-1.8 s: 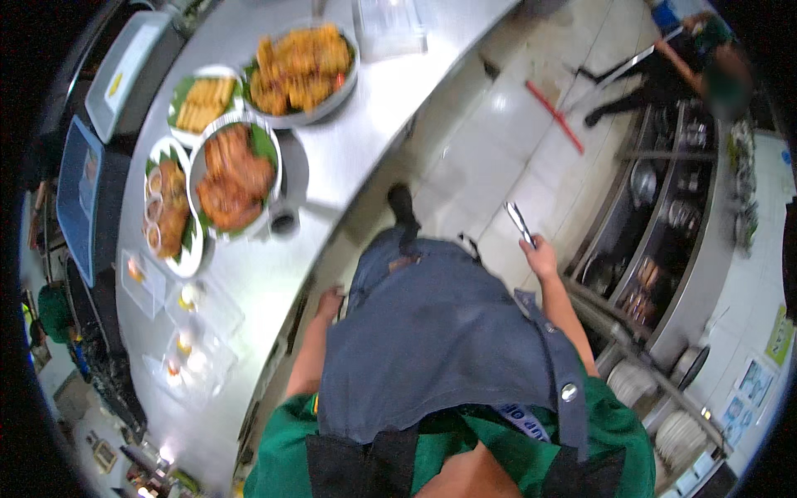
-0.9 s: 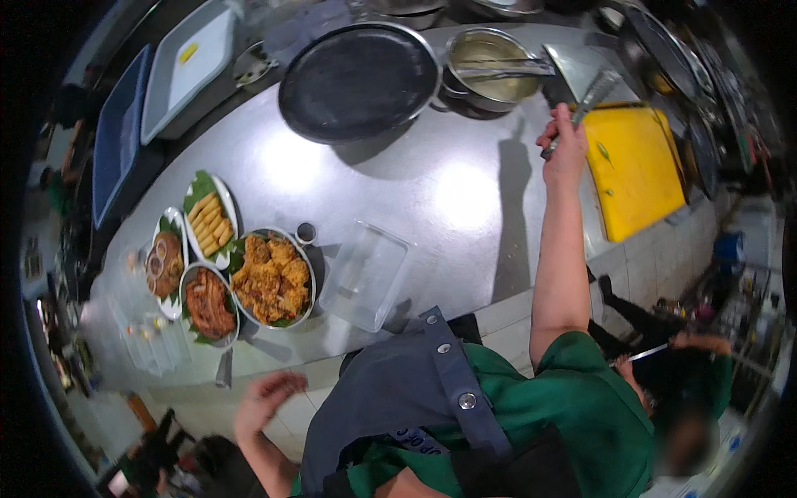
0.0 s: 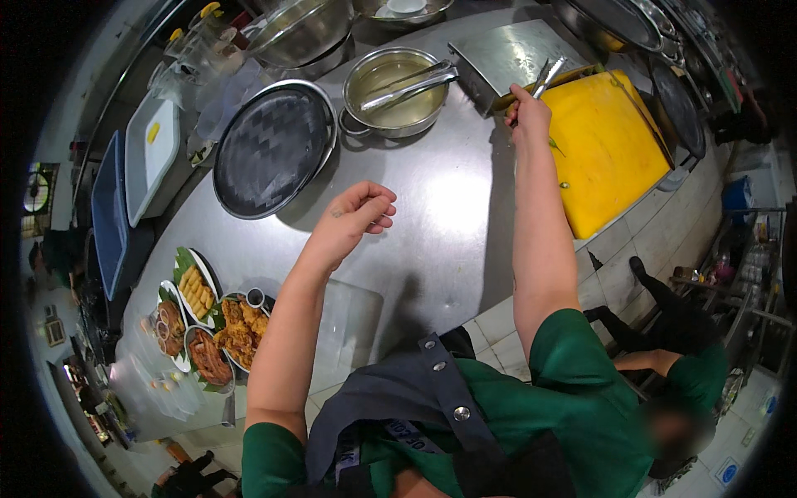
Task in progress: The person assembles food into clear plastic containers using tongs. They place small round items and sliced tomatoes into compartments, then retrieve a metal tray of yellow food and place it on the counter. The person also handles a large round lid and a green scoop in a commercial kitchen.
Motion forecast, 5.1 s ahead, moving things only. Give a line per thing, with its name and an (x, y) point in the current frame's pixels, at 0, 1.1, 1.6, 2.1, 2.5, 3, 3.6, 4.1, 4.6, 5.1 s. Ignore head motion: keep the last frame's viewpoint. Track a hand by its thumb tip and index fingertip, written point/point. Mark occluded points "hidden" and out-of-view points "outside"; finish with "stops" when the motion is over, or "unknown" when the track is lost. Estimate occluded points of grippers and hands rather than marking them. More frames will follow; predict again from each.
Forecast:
small metal tongs: (539, 87) (538, 48) (427, 123) (222, 349) (192, 438) (197, 440) (179, 408) (169, 370) (145, 396) (228, 348)
rectangular metal tray of yellow food: hidden (525, 62) (549, 50) (283, 359) (221, 431) (217, 429) (215, 410) (229, 418) (211, 423) (234, 361)
small portion of yellow food: hidden hidden hidden hidden hidden hidden (179, 430) (174, 391) (163, 418) hidden
left hand: (386, 198)/(392, 200) (299, 278)/(308, 270) (353, 292)/(352, 265) (302, 416)/(234, 379) (232, 444)/(212, 453) (222, 446)/(212, 451) (216, 430)/(209, 433) (226, 438)/(221, 441) (217, 439)/(206, 438) (233, 419)/(193, 381)
right hand: (511, 83)/(519, 95) (549, 70)/(557, 66) (580, 60)/(587, 53) (252, 351)/(234, 346) (190, 435)/(183, 427) (194, 437)/(190, 433) (176, 407)/(176, 399) (166, 367)/(164, 359) (150, 401)/(154, 386) (233, 378)/(247, 362)

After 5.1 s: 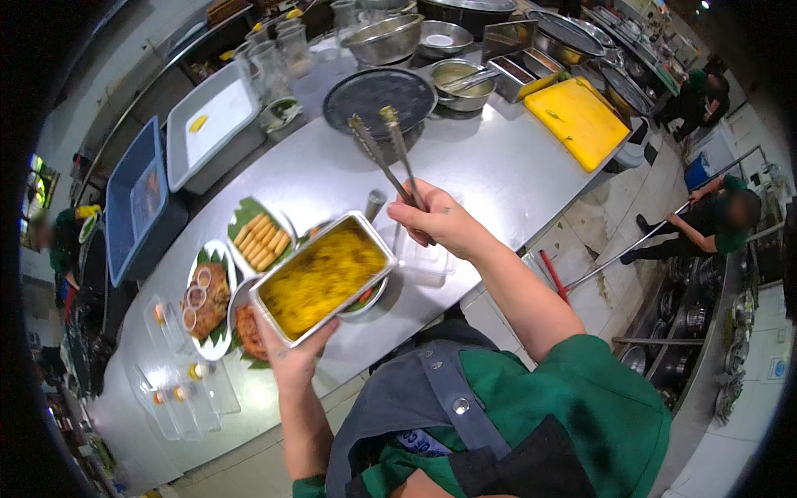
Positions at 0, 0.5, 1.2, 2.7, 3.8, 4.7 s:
small metal tongs: (395, 168) (501, 91) (550, 62) hidden hidden hidden
rectangular metal tray of yellow food: (324, 278) (503, 183) (523, 69) hidden hidden hidden
empty clear plastic container: (426, 253) (426, 253) (426, 253) (426, 253) (445, 226) (643, 346)
left hand: (337, 324)/(277, 279) (524, 173)/(501, 125) (427, 170)/(414, 167) (509, 216)/(503, 203) (469, 256)/(443, 218) (639, 356)/(653, 351)
right hand: (389, 206)/(393, 209) (556, 150)/(548, 146) (542, 75)/(542, 74) (564, 121)/(561, 112) (589, 332)/(585, 326) (645, 357)/(639, 351)

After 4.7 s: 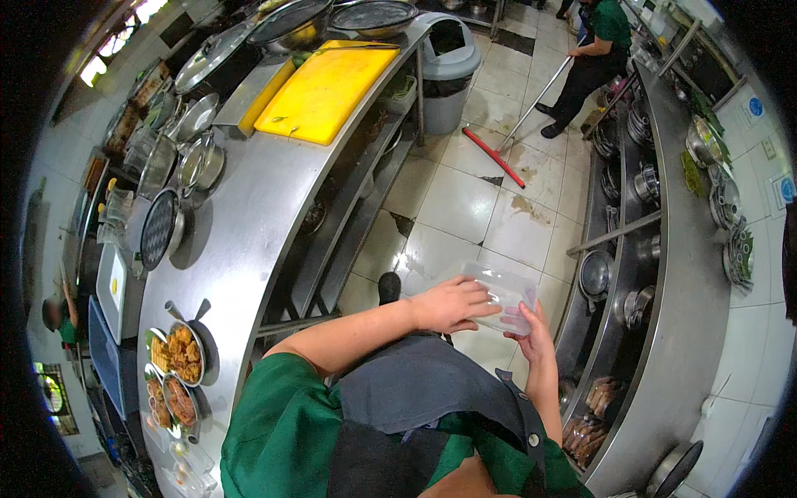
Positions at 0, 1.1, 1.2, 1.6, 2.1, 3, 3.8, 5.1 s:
empty clear plastic container: (501, 296) (506, 312) (504, 308) (511, 291) (455, 146) (292, 6) (289, 11) outside
large round black tray lid: (371, 15) (368, 10) outside (316, 49) (168, 153) (262, 95) (224, 154) (331, 71)
left hand: (478, 323)/(500, 306) (340, 31)/(341, 33) (326, 30)/(329, 29) (276, 96)/(277, 91) (184, 200)/(184, 199) (257, 136)/(261, 139) (257, 196)/(256, 202) (294, 127)/(297, 128)
right hand: (523, 305)/(524, 293) (519, 312)/(537, 320) (518, 307)/(536, 317) (530, 289)/(547, 291) (477, 151)/(487, 152) outside outside (520, 226)/(519, 229)

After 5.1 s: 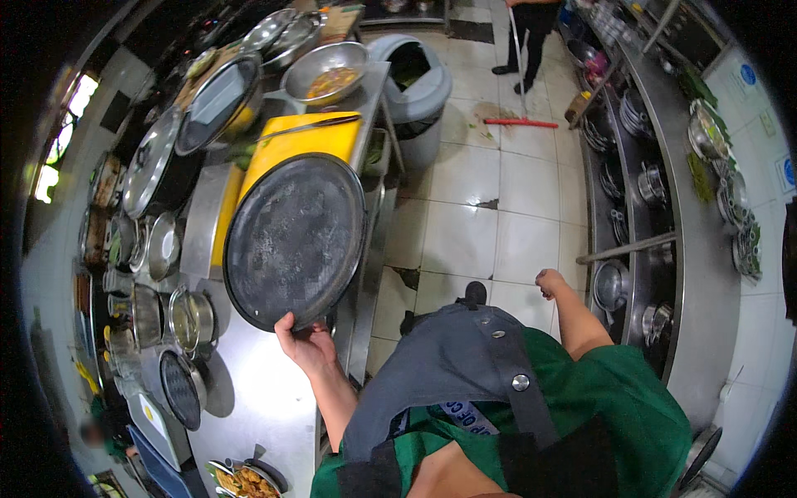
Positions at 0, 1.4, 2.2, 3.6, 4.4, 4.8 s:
large round black tray lid: (295, 242) (455, 22) (497, 25) (496, 40) (367, 229) (343, 343)
green plastic funnel scoop: hidden (712, 131) (709, 129) (701, 91) (466, 47) (396, 41)
left hand: (282, 314)/(284, 304) (415, 38)/(423, 44) (486, 32)/(488, 40) (497, 58)/(494, 64) (413, 289)/(405, 296) (412, 376)/(397, 379)
right hand: (537, 283)/(536, 284) (575, 250)/(572, 252) (711, 132)/(718, 136) (705, 103)/(702, 99) (471, 30)/(470, 34) (398, 29)/(400, 30)

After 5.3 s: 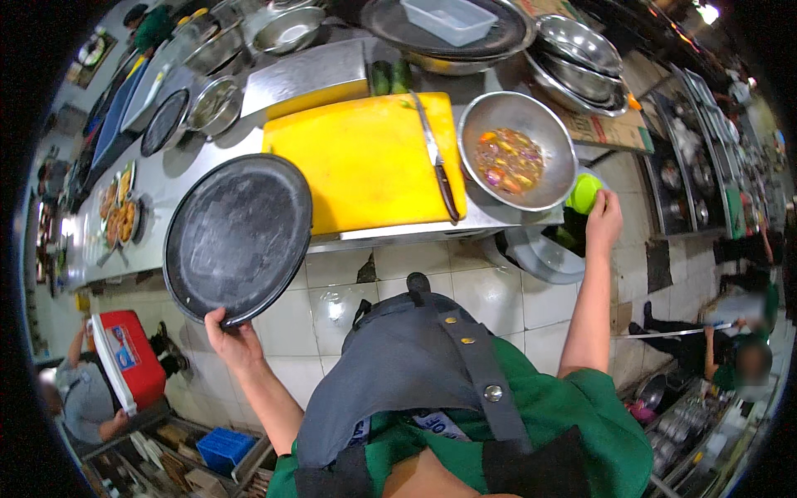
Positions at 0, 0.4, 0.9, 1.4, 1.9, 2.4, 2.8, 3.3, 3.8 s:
large round black tray lid: (238, 240) (221, 237) (220, 237) (216, 232) (212, 265) (221, 277) (200, 256) (166, 238) (141, 254)
green plastic funnel scoop: (584, 193) (578, 205) (624, 197) (603, 193) (425, 99) (348, 73) (352, 80) (246, 104) (177, 142)
left hand: (215, 311)/(216, 300) (213, 303)/(213, 301) (212, 302)/(212, 298) (205, 305)/(207, 296) (213, 330)/(211, 322) (227, 340)/(223, 330) (204, 317)/(198, 306) (166, 287)/(165, 278) (144, 294)/(145, 287)
right hand: (589, 197)/(590, 197) (587, 203)/(586, 207) (640, 203)/(635, 201) (626, 202)/(608, 171) (455, 92)/(457, 95) (369, 66)/(368, 67) (368, 72)/(369, 68) (251, 99)/(242, 105) (168, 126)/(178, 126)

